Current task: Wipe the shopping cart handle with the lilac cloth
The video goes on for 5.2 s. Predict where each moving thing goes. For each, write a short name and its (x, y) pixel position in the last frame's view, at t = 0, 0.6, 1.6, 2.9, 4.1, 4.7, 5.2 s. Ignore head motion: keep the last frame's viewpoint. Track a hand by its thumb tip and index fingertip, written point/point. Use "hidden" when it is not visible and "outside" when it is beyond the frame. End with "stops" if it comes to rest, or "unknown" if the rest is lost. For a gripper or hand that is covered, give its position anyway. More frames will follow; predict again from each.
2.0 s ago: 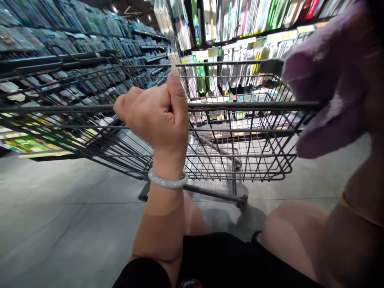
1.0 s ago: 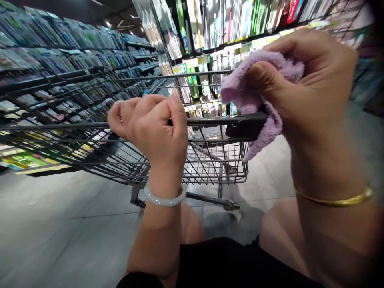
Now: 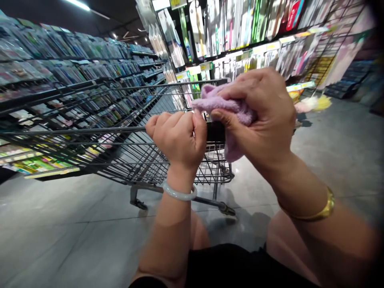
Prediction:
left hand: (199, 113)/(192, 136) (199, 112)/(200, 125) (206, 115)/(204, 130) stops
right hand: (216, 113)/(219, 97) (216, 109)/(218, 94) (224, 110)/(227, 99) (213, 117)/(218, 100) (217, 118)/(221, 104) (217, 119)/(221, 104) (226, 110)/(230, 99)

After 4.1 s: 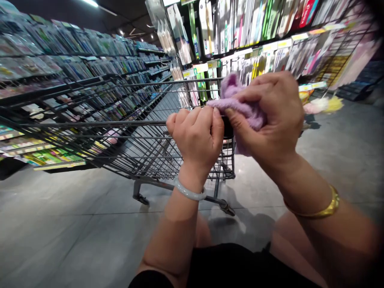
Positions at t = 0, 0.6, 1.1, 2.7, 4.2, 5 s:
metal wire shopping cart: (143, 146) (144, 147) (141, 146) (143, 145) (138, 146) (134, 138)
lilac cloth: (238, 108) (236, 112) (240, 103) (246, 111) (238, 137) (229, 133)
left hand: (217, 113)/(215, 126) (218, 112)/(214, 126) (217, 112)/(215, 127) (217, 111)/(214, 128) (216, 112)/(213, 123) (222, 108)/(225, 104)
right hand: (229, 116)/(235, 102) (230, 117)/(234, 101) (239, 108)/(243, 97) (242, 106)/(247, 103) (239, 112)/(238, 112) (226, 116)/(225, 114)

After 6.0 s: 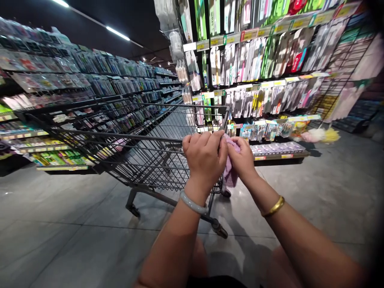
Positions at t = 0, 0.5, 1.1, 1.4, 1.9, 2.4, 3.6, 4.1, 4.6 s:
lilac cloth: (230, 158) (230, 158) (231, 146) (230, 140) (230, 133) (232, 137) (231, 153) (229, 159) (231, 163)
right hand: (228, 142)/(229, 142) (229, 142)/(230, 141) (231, 135)/(231, 133) (228, 133)/(229, 131) (230, 129)/(231, 125) (230, 131)/(231, 128) (227, 143)/(228, 141) (229, 143)/(230, 142) (229, 144)/(229, 146)

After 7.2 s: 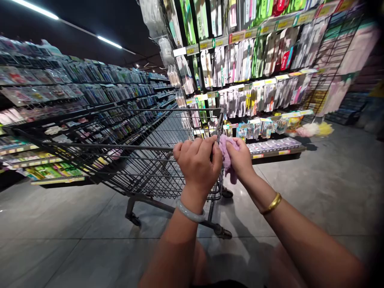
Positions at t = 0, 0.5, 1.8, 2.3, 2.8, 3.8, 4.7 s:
metal wire shopping cart: (147, 162) (147, 163) (148, 162) (150, 160) (156, 161) (137, 172) (140, 158)
lilac cloth: (227, 152) (226, 149) (227, 171) (221, 172) (217, 177) (208, 164) (199, 158)
left hand: (216, 144)/(217, 140) (216, 144)/(218, 139) (214, 144)/(216, 139) (207, 143)/(209, 140) (218, 141)/(209, 129) (189, 147)/(190, 148) (175, 151)/(168, 158)
right hand: (227, 141)/(227, 141) (223, 142)/(224, 140) (223, 152)/(224, 153) (217, 158)/(217, 157) (212, 164)/(212, 163) (207, 154)/(208, 153) (199, 153)/(199, 151)

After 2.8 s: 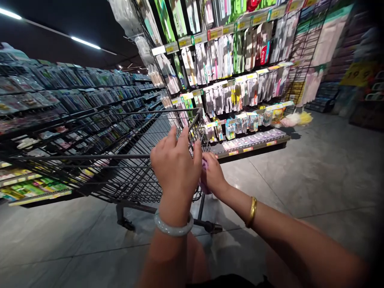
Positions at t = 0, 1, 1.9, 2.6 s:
metal wire shopping cart: (133, 168) (116, 182) (119, 166) (117, 171)
lilac cloth: (205, 176) (195, 164) (185, 159) (179, 172)
left hand: (197, 141)/(189, 129) (170, 150)/(171, 150) (157, 155)/(150, 162) (126, 174)/(122, 175)
right hand: (199, 163)/(199, 162) (192, 154)/(194, 153) (185, 154)/(185, 152) (174, 160)/(172, 158)

